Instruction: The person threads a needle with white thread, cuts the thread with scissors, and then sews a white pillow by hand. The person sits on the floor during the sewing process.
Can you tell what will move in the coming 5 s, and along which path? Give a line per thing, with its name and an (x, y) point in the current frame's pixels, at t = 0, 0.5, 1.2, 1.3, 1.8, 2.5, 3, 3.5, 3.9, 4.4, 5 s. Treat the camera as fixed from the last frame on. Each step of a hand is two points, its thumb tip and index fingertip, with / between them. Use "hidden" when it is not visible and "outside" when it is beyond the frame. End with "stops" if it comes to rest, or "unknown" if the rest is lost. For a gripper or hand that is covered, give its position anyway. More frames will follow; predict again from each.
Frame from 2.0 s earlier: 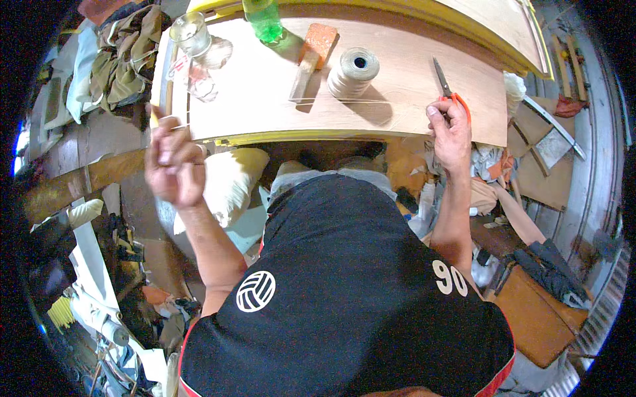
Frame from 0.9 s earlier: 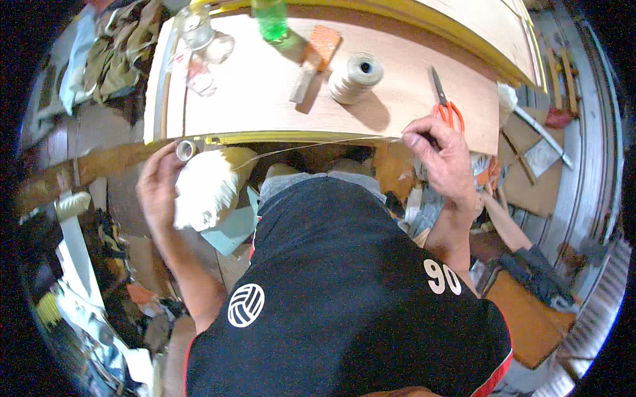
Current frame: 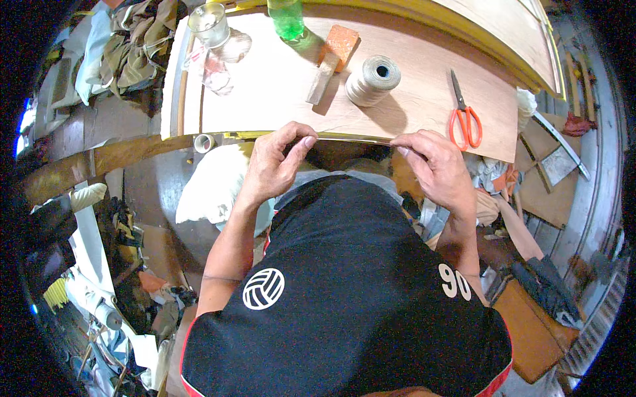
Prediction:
length of white thread: (353, 141) (353, 145) (324, 107) (323, 108) (322, 136) (143, 173) (385, 252) (356, 231) (340, 200) (298, 154) (277, 222)
left hand: (309, 140)/(310, 138) (307, 149)/(310, 142) (129, 171)/(134, 171) (114, 168)/(116, 169) (66, 182)/(66, 188) (51, 309)/(44, 295) (332, 281)/(326, 267) (319, 252)/(320, 253) (244, 254)/(254, 254) (204, 209)/(207, 210) (271, 231)/(275, 231)
right hand: (407, 152)/(401, 144) (412, 159)/(405, 150) (541, 140)/(542, 134) (544, 156)/(547, 151) (534, 180)/(537, 180) (507, 104)/(509, 99) (464, 175)/(461, 137) (398, 221)/(396, 221) (522, 112)/(498, 99) (522, 107)/(509, 101) (407, 165)/(407, 139)

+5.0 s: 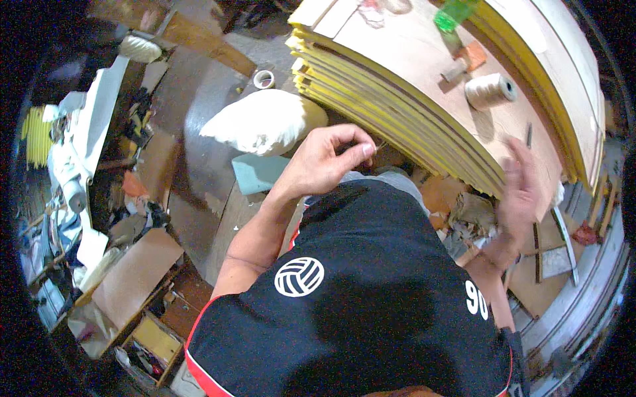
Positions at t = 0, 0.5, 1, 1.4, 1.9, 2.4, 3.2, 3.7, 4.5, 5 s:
length of white thread: (382, 147) (384, 160) (395, 149) (389, 148) (386, 155) (394, 159) (392, 142) (414, 137) (402, 151) (390, 156)
sewing needle: hidden (382, 160) (397, 156) (392, 162) (389, 159) (392, 166) (391, 144) (395, 147) (401, 152) (388, 157)
left hand: (372, 151)/(369, 157) (378, 166)/(377, 159) (390, 159)/(396, 152) (384, 150)/(392, 149) (373, 142)/(382, 143) (382, 168)/(388, 171) (378, 139)/(393, 141) (404, 201)/(408, 141) (388, 173)/(396, 151) (381, 161)/(380, 152)
right hand: (506, 158)/(511, 141) (388, 168)/(387, 163) (405, 158)/(402, 154) (398, 167)/(398, 166) (396, 166)/(397, 164) (401, 159)/(400, 155) (397, 154)/(398, 144) (416, 140)/(414, 141) (404, 160)/(403, 154) (400, 160)/(396, 157)

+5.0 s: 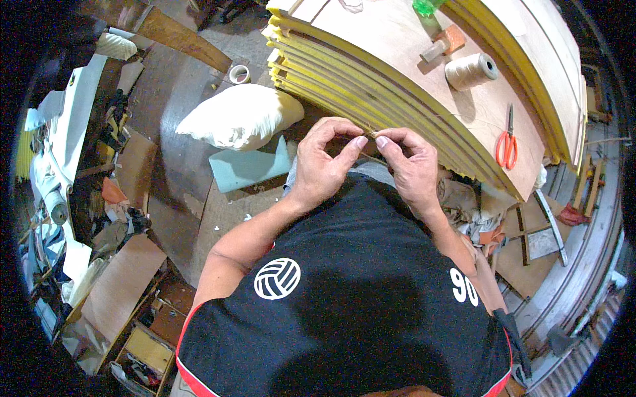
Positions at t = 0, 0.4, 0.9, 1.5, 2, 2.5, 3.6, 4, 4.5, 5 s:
orange-handled scissors: (510, 134) (510, 134) (510, 134) (510, 134) (510, 134) (510, 134) (510, 134) (510, 134) (506, 134) (512, 168)
length of white thread: (370, 136) (371, 139) (368, 141) (360, 133) (350, 132) (366, 134) (368, 135) (390, 121) (460, 115) (456, 149)
sewing needle: (368, 137) (370, 141) (367, 142) (356, 132) (341, 124) (364, 137) (367, 135) (356, 126) (374, 115) (425, 129)
left hand: (361, 141)/(360, 133) (363, 147)/(362, 140) (363, 143)/(361, 139) (351, 129)/(352, 131) (332, 117)/(336, 115) (364, 137)/(365, 129) (362, 139)/(361, 136) (345, 129)/(343, 129) (364, 122)/(362, 122) (416, 132)/(414, 132)
right hand: (380, 140)/(376, 138) (378, 144)/(378, 140) (375, 151)/(374, 142) (371, 138)/(369, 135) (364, 143)/(363, 139) (370, 138)/(369, 137) (374, 133)/(370, 133) (418, 111)/(414, 111) (503, 153)/(510, 144) (514, 186)/(520, 181)

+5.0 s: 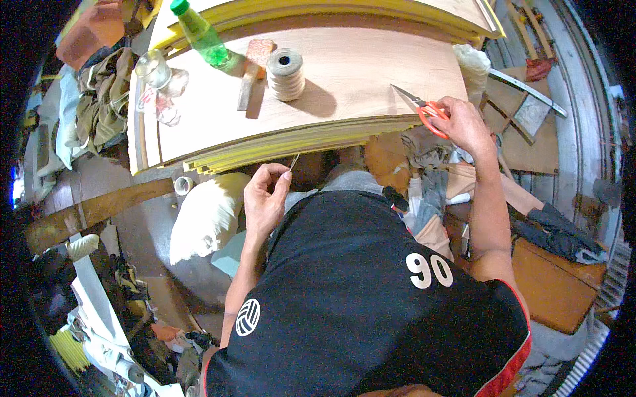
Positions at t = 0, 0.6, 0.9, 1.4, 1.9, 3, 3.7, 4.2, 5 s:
orange-handled scissors: (420, 104) (421, 89) (423, 88) (417, 109) (467, 113) (393, 118) (398, 41) stops
length of white thread: (338, 149) (406, 108) (412, 111) (420, 77) (384, 84) (393, 82) (396, 84) (393, 88) (362, 139)
sewing needle: (294, 162) (396, 114) (407, 117) (390, 66) (343, 83) (357, 110) (358, 117) (319, 129) hidden
left hand: (288, 173)/(288, 172) (385, 114)/(384, 110) (401, 118)/(400, 120) (385, 64)/(385, 66) (340, 84)/(335, 81) (359, 113)/(359, 111) (356, 118)/(353, 118) (314, 129)/(311, 128) (168, 274)/(166, 272)
right hand: (436, 119)/(441, 106) (433, 107)/(438, 89) (432, 106)/(438, 91) (425, 125)/(427, 111) (472, 127)/(475, 117) (397, 149)/(397, 116) (406, 49)/(408, 36) (432, 78)/(426, 72) (505, 34)/(502, 27)

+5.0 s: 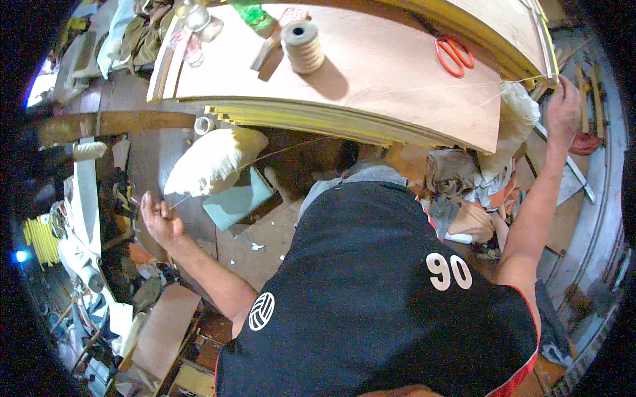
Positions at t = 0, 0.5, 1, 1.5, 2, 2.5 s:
length of white thread: (348, 129) (274, 204) (361, 158) (209, 142) (185, 230) (178, 178)
sewing needle: hidden hidden hidden hidden (181, 224) (175, 173)
left hand: (146, 198)/(145, 196) (160, 285)/(166, 291) (203, 312)/(205, 312) (273, 246)/(270, 248) (239, 208)/(250, 212) (224, 171)/(230, 174)
right hand: (558, 81)/(558, 73) (588, 66)/(589, 56) unknown

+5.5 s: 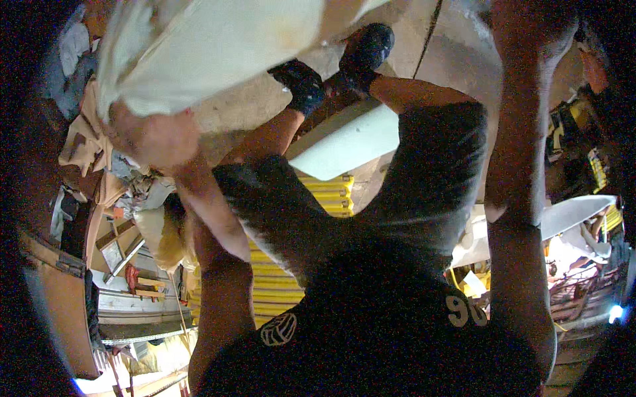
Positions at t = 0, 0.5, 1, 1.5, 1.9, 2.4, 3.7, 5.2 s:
length of white thread: hidden hidden (522, 57) (430, 50) (435, 68) (445, 73) (465, 51) (381, 165)
sewing needle: hidden hidden (494, 37) (432, 44) (439, 60) (451, 67) (448, 50) (350, 169)
white pillow: (229, 45) (268, 51) (319, 83) (361, 77) (360, 84) (355, 75) (336, 112) (330, 198)
left hand: (161, 94)/(130, 95) (165, 134)/(147, 131) (152, 136)/(150, 121) (225, 189)/(214, 176) (279, 159)/(280, 155) (278, 158)/(279, 154) (240, 164)/(226, 174) (279, 174)/(275, 182)

